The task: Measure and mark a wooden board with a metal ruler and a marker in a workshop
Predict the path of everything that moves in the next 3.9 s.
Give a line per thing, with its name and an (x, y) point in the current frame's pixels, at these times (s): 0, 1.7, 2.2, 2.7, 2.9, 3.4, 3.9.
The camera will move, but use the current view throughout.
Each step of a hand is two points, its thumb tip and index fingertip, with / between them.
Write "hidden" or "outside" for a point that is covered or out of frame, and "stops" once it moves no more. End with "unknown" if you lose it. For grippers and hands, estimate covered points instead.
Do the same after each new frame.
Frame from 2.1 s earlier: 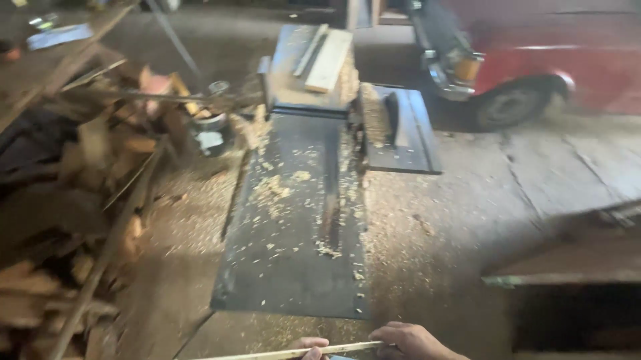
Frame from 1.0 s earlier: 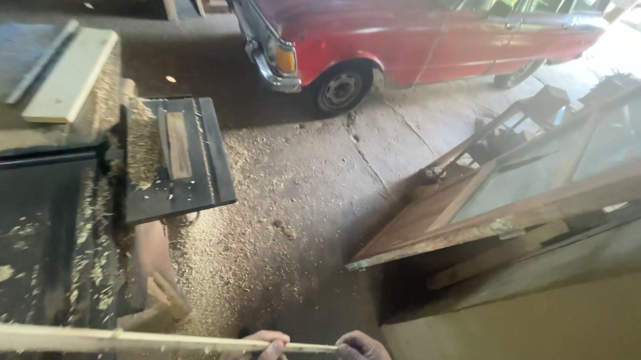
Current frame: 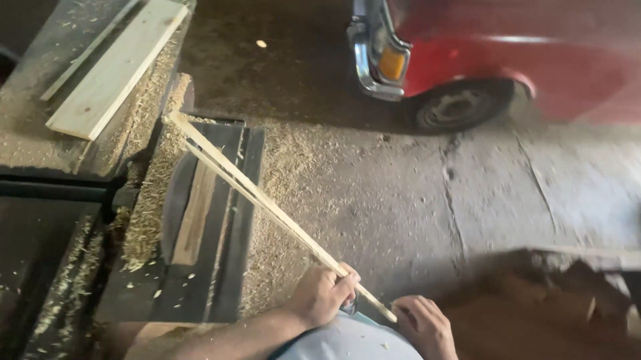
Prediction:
split wooden strip: (270, 208) outside outside outside outside outside outside
left hand: (357, 275)/(355, 296) outside outside outside outside outside outside
right hand: (396, 309)/(396, 311) outside unknown

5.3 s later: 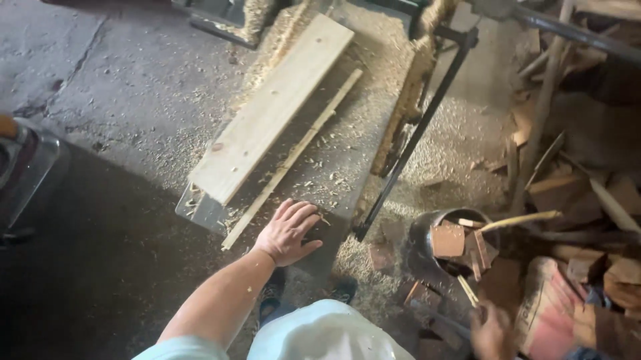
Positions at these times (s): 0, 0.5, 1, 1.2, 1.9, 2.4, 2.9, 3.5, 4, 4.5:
thin wooden strip: (294, 157) (294, 157) (294, 157) (294, 157) (282, 164) (351, 285) (325, 298) (436, 305) (550, 287) (541, 296)
left hand: (321, 244)/(319, 214) (290, 243)/(292, 217) (192, 256)/(190, 248) (184, 253)/(192, 257) (192, 261)/(198, 270) (183, 304)/(188, 306) (236, 311)/(245, 300) (470, 343)/(484, 325) (456, 303)/(451, 295) (452, 290)/(448, 281)
right hand: (473, 313)/(484, 300) outside outside/(344, 349) (309, 352)/(320, 339) outside/(338, 353) (255, 332)/(265, 321) (294, 355)/(305, 325) (500, 328)/(487, 322) (629, 315)/(631, 308) (621, 317)/(618, 316)

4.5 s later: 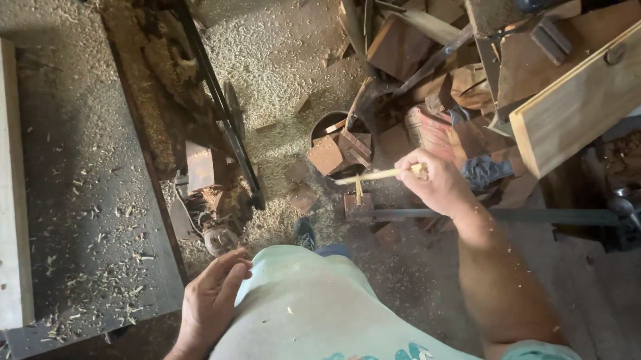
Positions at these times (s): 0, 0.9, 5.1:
thin wooden strip: (379, 175) (380, 172) (362, 195)
long metal ruler: (496, 215) (496, 215) (400, 351)
left hand: (242, 268)/(245, 256) (239, 273)/(244, 262) outside
right hand: (401, 174)/(401, 173) (386, 176)/(387, 179) (384, 301)/(379, 297)

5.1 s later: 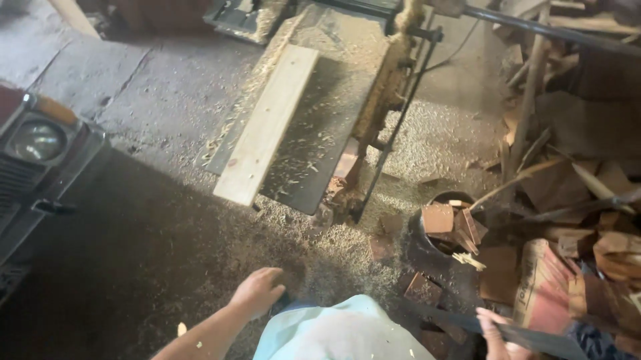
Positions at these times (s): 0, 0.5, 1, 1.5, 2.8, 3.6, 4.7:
long metal ruler: (511, 333) (342, 290) (194, 258) (229, 208) (249, 158) (248, 164) (244, 168)
left hand: (283, 286)/(281, 269) (253, 309)/(252, 274) unknown
right hand: (487, 315)/(481, 312) (346, 277)/(341, 273) (231, 190)/(236, 197) (223, 165)/(233, 165) (270, 137)/(260, 130) (272, 137)/(263, 130) (267, 132)/(259, 125)

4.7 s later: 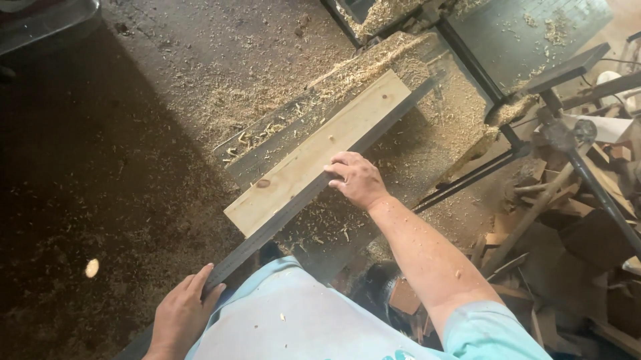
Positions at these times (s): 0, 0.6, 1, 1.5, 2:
left hand: (222, 287)/(210, 265) (222, 289)/(210, 267) (235, 282)/(218, 252) (256, 261)/(249, 236) (255, 256)/(250, 236)
right hand: (331, 184)/(326, 170) (349, 166)/(343, 153) stops

